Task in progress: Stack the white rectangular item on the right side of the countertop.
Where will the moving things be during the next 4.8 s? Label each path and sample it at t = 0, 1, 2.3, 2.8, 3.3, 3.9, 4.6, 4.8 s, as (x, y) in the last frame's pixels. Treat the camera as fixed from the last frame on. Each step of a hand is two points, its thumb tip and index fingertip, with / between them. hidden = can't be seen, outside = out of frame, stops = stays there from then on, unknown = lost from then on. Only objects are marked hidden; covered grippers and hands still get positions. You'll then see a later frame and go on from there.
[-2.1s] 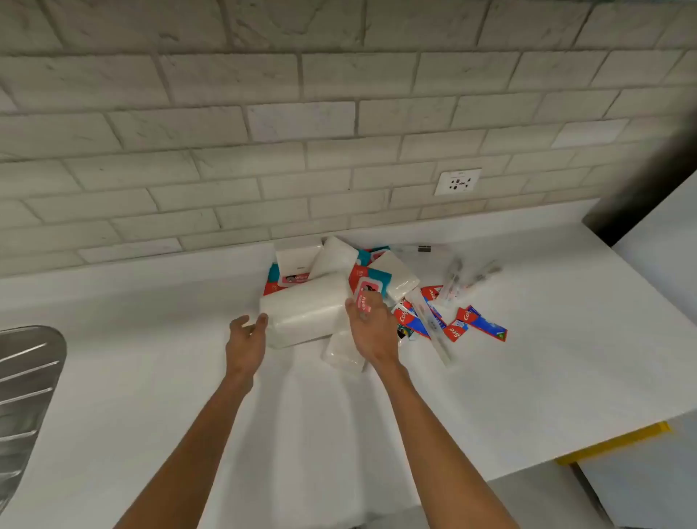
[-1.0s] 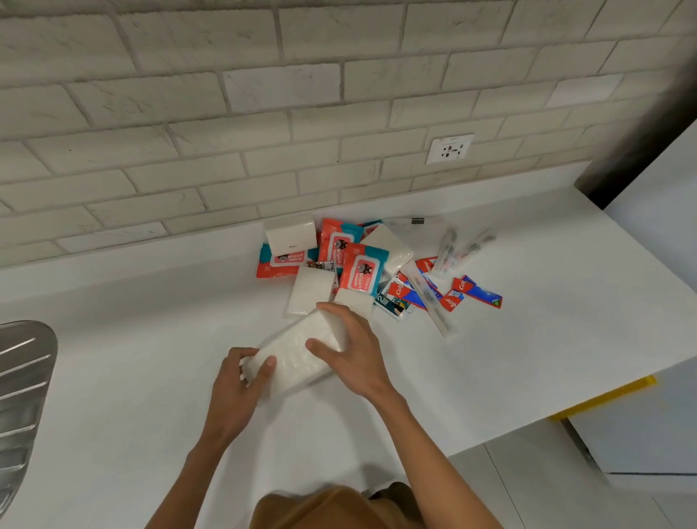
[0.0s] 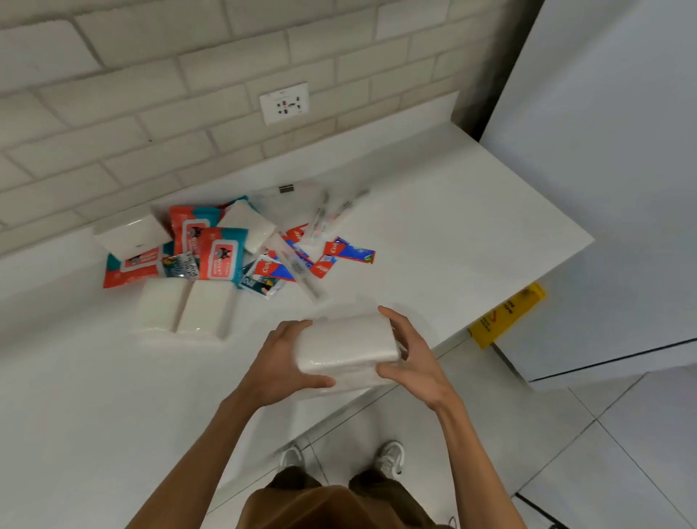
large white tissue pack: (346, 349) (411, 294) (474, 185) (463, 153) (445, 128) (434, 118) (440, 122) (438, 123)
left hand: (335, 384)/(313, 320) (398, 315)/(392, 283) (475, 203)/(469, 179) (467, 169)/(459, 147) (446, 144)/(443, 119) (433, 135)/(432, 106) (434, 120)/(418, 132) (429, 125)/(415, 132)
right hand: (380, 372)/(379, 312) (417, 319)/(427, 277) (488, 208)/(491, 168) (478, 175)/(478, 136) (462, 152)/(461, 113) (451, 144)/(446, 104) (474, 106)/(473, 112) (472, 106)/(472, 111)

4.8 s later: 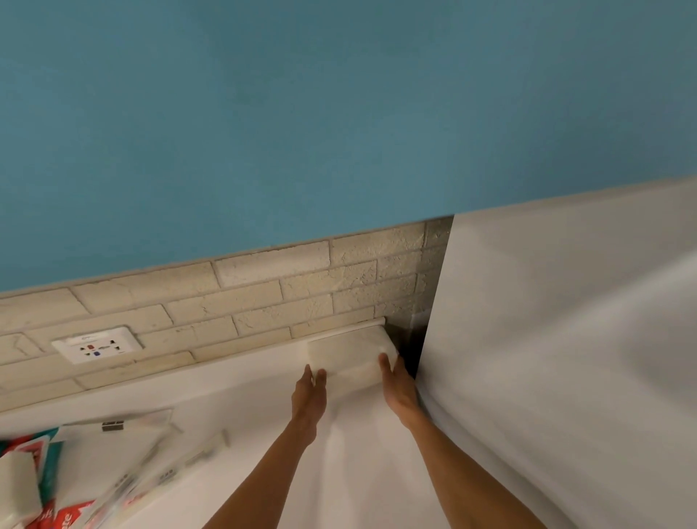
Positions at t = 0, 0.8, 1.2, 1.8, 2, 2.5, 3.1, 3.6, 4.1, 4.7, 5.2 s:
small white tissue pack: (16, 489) (16, 489) (16, 489) (16, 489) (16, 489) (30, 482) (41, 491) outside outside outside outside
left hand: (321, 370)/(315, 366) (258, 453)/(243, 426) outside/(137, 515) outside outside outside outside outside outside outside outside
right hand: (382, 354)/(397, 350) (337, 419)/(351, 392) (245, 499)/(262, 458) outside outside outside outside/(51, 528) outside outside outside outside

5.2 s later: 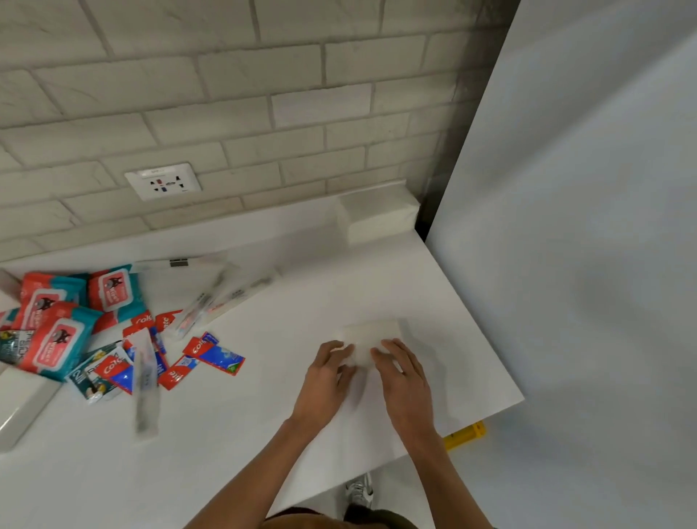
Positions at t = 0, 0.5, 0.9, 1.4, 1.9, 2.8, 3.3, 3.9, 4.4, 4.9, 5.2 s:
small white tissue pack: (371, 337) (381, 299) (389, 287) (378, 262) (372, 247) (366, 253) (371, 254) stops
small white tissue pack: (22, 406) (22, 406) (22, 406) (22, 406) (22, 406) (22, 406) (22, 406) (22, 406) (47, 391) (69, 413) (80, 443)
left hand: (351, 369)/(352, 349) (370, 325)/(362, 306) (385, 300)/(372, 278) (385, 288)/(375, 265) (377, 272)/(366, 251) (349, 280)/(341, 251) (271, 329)/(256, 306) (62, 396)/(52, 375) outside outside outside
right hand: (382, 382)/(375, 355) (386, 324)/(391, 309) (388, 324)/(388, 301) (385, 289)/(381, 273) (373, 274)/(371, 258) (369, 283)/(374, 242) (297, 320)/(303, 293) (112, 380)/(126, 356) outside/(17, 381) (6, 426)/(38, 393) (19, 452)/(50, 433)

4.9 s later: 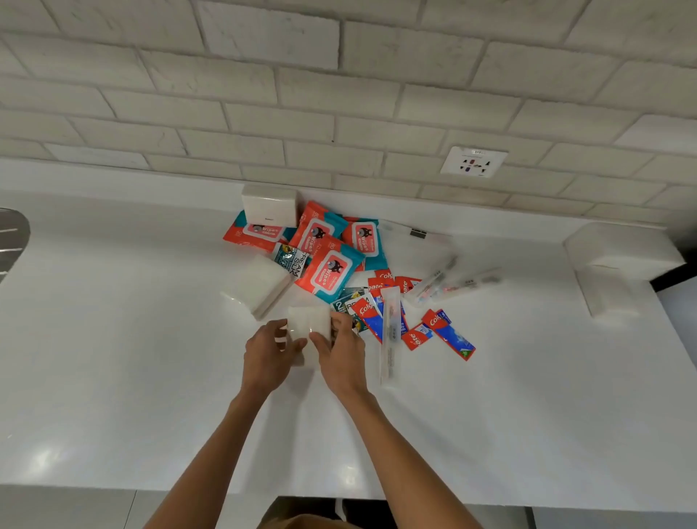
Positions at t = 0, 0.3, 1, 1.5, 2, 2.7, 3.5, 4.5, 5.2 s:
small white tissue pack: (308, 330) (316, 361) (399, 438) (509, 445) (583, 428) (635, 384) (646, 309) (639, 294) (644, 294)
left hand: (303, 338)/(285, 321) (308, 371)/(292, 357) (410, 473)/(387, 441) (533, 476)/(508, 441) (602, 448)/(580, 419) (635, 379)/(617, 365) (636, 311)/(600, 295) (631, 317)/(604, 292) (637, 319)/(609, 294)
right hand: (312, 333)/(330, 314) (324, 359)/(336, 351) (434, 457)/(433, 442) (554, 481)/(547, 460) (584, 470)/(602, 449) (648, 425)/(657, 401) (669, 343)/(666, 321) (662, 317)/(671, 294) (659, 324)/(678, 291)

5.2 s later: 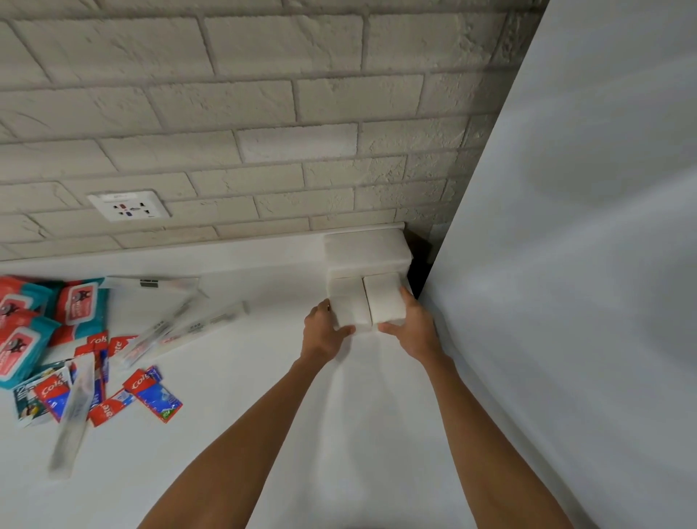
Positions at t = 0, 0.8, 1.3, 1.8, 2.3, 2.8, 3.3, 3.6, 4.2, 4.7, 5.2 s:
small white tissue pack: outside outside outside outside outside outside outside outside outside outside (176, 490)
left hand: (356, 330)/(335, 307) (153, 432)/(141, 399) outside outside outside outside outside outside outside outside (136, 516)/(152, 477)
right hand: (380, 331)/(402, 289) (204, 407)/(242, 366) outside/(35, 453) outside outside outside outside outside outside outside (165, 512)/(190, 505)

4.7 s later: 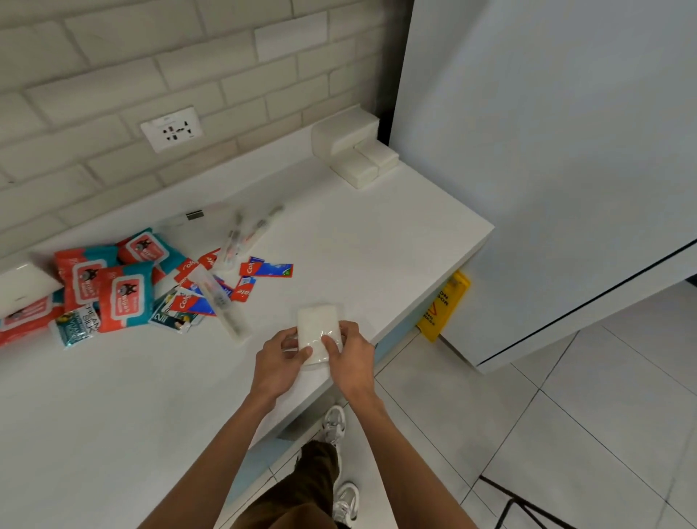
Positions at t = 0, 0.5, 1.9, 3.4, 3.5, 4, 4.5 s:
small white tissue pack: (319, 332) (337, 285) (363, 150) (353, 150) stops
left hand: (311, 346)/(299, 329) (332, 295)/(320, 283) (364, 152)/(346, 155) (346, 158)/(328, 158) (332, 169)/(317, 167) (246, 236)/(240, 230) (151, 305)/(138, 293)
right hand: (326, 335)/(341, 323) (346, 286)/(354, 282) (365, 165)/(374, 138) (358, 150)/(369, 121) (352, 148)/(361, 125) (285, 219)/(289, 204) (202, 274)/(204, 255)

